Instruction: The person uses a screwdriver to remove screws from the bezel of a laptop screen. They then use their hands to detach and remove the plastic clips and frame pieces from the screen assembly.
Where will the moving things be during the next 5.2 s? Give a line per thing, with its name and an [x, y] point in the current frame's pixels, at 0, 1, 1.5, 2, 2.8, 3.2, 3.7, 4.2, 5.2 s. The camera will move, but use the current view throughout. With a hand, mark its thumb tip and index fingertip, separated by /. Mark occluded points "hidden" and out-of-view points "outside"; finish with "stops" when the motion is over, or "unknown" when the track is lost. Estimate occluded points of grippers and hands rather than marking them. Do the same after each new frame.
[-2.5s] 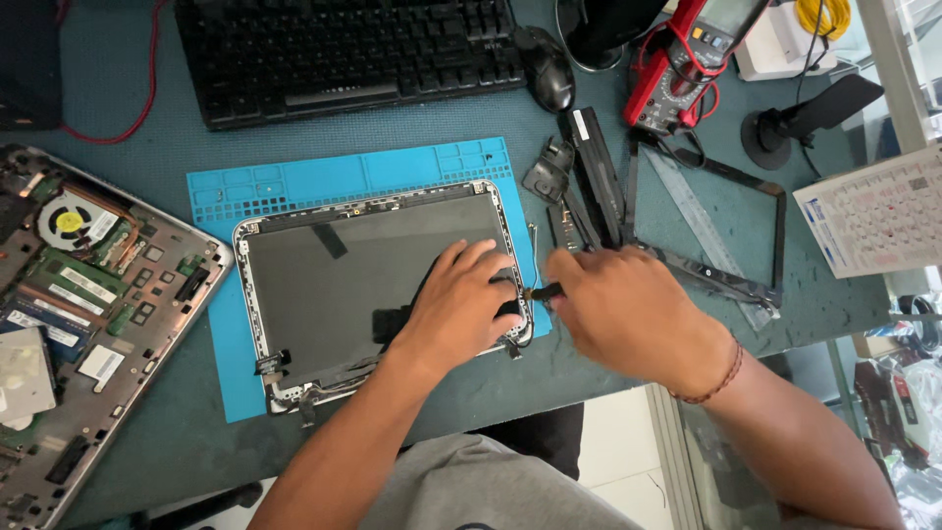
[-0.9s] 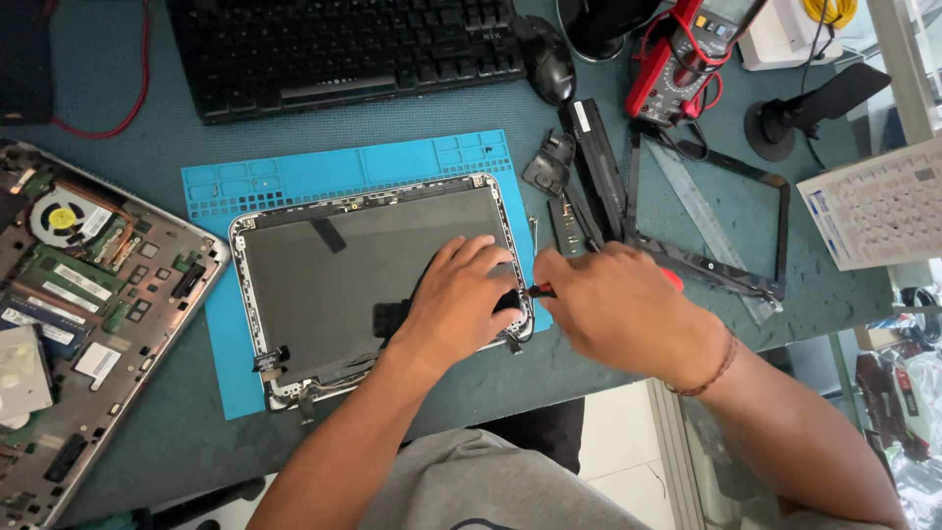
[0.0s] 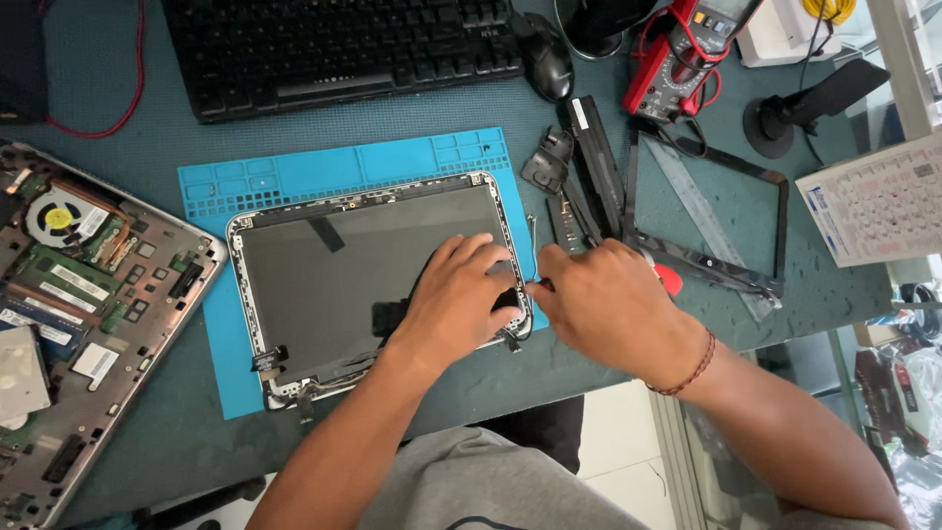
black and red screwdriver with yellowish tip collar: [603, 283] [603, 225] [347, 170] [301, 152] [367, 239] [366, 260] [361, 279] [376, 297] [358, 307]
left hand: [512, 312]/[508, 283] [517, 327]/[520, 311] [367, 287]/[360, 284] [228, 263]/[222, 246] [282, 289]/[280, 263] [281, 309]/[277, 286] [274, 318]/[266, 303] [286, 336]/[271, 320] [275, 345]/[250, 314]
right hand: [541, 294]/[556, 280] [597, 226]/[607, 219] [353, 171]/[353, 156] [306, 150]/[309, 139] [387, 213]/[380, 220] [374, 248]/[371, 244] [375, 275]/[370, 265] [391, 288]/[389, 279] [369, 288]/[366, 292]

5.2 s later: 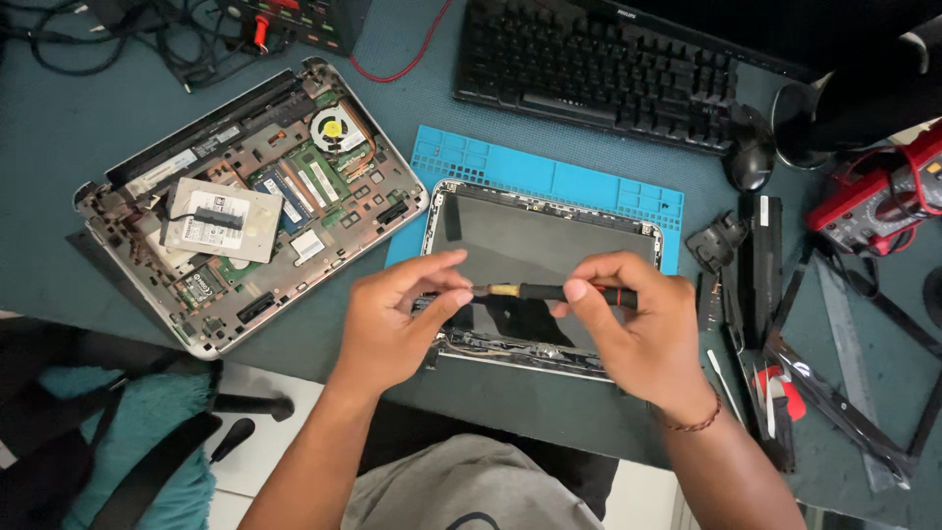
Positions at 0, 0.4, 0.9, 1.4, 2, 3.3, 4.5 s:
black and red screwdriver with yellowish tip collar: [556, 293] [521, 311] [472, 327] [456, 333] [498, 298] [486, 192] [445, 172]
left hand: [469, 295]/[465, 261] [404, 301]/[420, 295] [390, 328]/[408, 347] [393, 330]/[399, 346] [389, 327]/[400, 346] [403, 277]/[430, 231] [402, 274]/[427, 233]
right hand: [573, 282]/[570, 284] [533, 315]/[527, 302] [476, 329]/[466, 324] [462, 333]/[451, 331] [525, 301]/[520, 282] [497, 198]/[494, 182] [428, 173]/[448, 156]

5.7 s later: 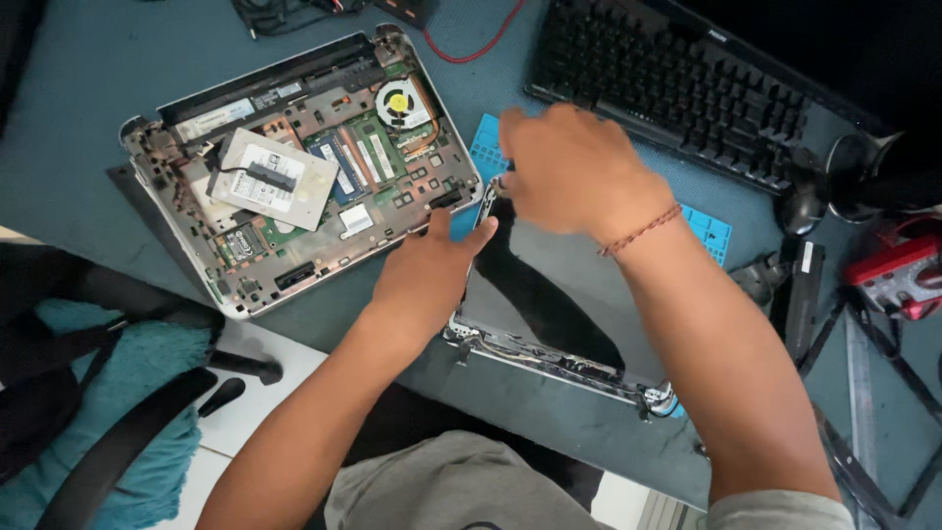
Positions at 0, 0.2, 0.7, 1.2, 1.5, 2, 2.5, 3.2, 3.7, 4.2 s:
black and red screwdriver with yellowish tip collar: hidden hidden hidden hidden hidden [556, 175] [597, 306] [592, 313] [527, 297] [499, 285]
left hand: [436, 267]/[491, 219] [441, 268]/[490, 221] [449, 262]/[483, 225] [447, 266]/[480, 226] [438, 263]/[482, 221] [464, 256]/[460, 233] [466, 292]/[453, 258] [487, 291]/[470, 268] [442, 317]/[441, 261] [456, 325]/[454, 304]
right hand: [516, 180]/[526, 156] [507, 169]/[523, 145] [504, 165]/[529, 155] [513, 178]/[533, 166] [510, 174]/[539, 169] [542, 183]/[546, 167] [613, 320]/[603, 295] [626, 311]/[608, 305] [535, 296]/[545, 282] [483, 287]/[497, 277]

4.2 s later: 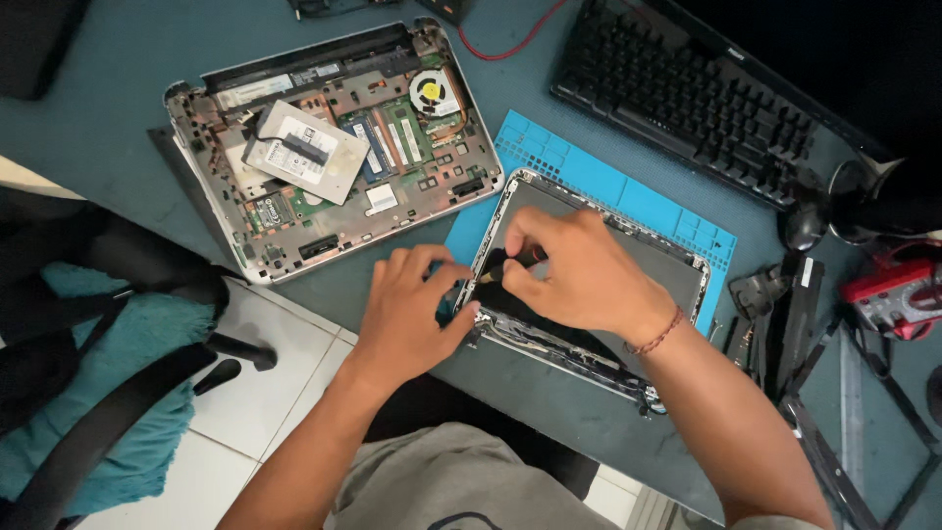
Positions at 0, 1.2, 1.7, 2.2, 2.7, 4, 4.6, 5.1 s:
black and red screwdriver with yellowish tip collar: [518, 262] [508, 267] [503, 274] [505, 266] [485, 268] hidden hidden hidden
left hand: [470, 304]/[469, 283] [470, 301]/[471, 273] [466, 303]/[463, 285] [463, 311]/[456, 292] [468, 303]/[458, 288] [474, 310]/[455, 298] stops
right hand: [503, 263]/[516, 255] [487, 267]/[502, 263] [483, 263]/[507, 269] [497, 263]/[531, 247] [495, 279]/[513, 281] [502, 295]/[476, 271] [466, 269]/[528, 277] [519, 286]/[493, 271]

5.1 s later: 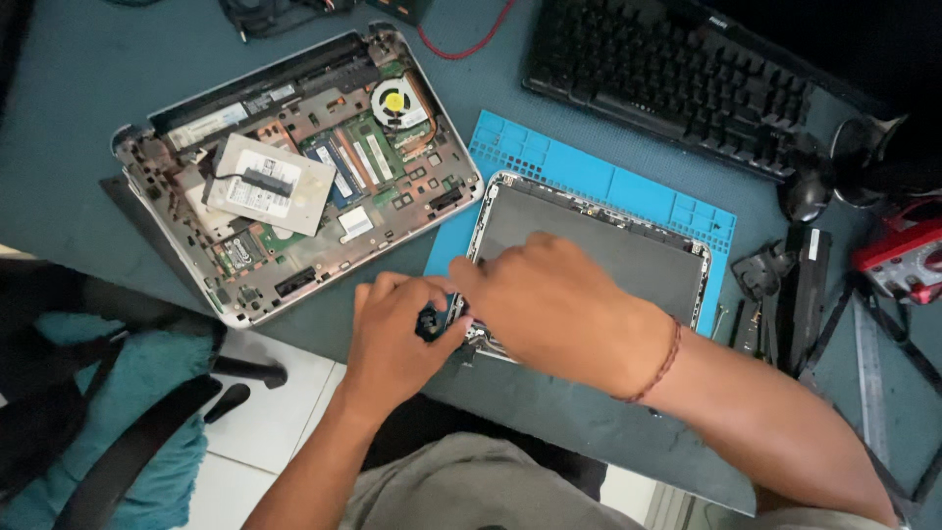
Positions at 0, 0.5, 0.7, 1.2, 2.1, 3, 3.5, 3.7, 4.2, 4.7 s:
black and red screwdriver with yellowish tip collar: hidden hidden hidden hidden hidden [769, 389] [775, 431] [799, 432] [781, 479] [763, 467]
small black plastic hinge cover: [715, 444] [715, 444] [715, 444] [715, 444] [715, 444] [715, 444] [715, 444] [715, 444] [724, 446] [673, 437]
left hand: [465, 322]/[436, 317] [463, 326]/[438, 318] [461, 325]/[436, 318] [460, 325]/[435, 320] [461, 326]/[441, 316] [471, 325]/[466, 308] [480, 322]/[477, 286] [501, 325]/[497, 280] [683, 475]/[686, 471] [704, 460]/[715, 434]
right hand: [507, 300]/[477, 287] [507, 301]/[475, 287] [504, 300]/[474, 281] [503, 315]/[458, 296] [496, 297]/[477, 289] [765, 384]/[753, 363] [755, 425]/[755, 420] [771, 438]/[788, 438] [736, 458]/[758, 466] [688, 447]/[705, 462]

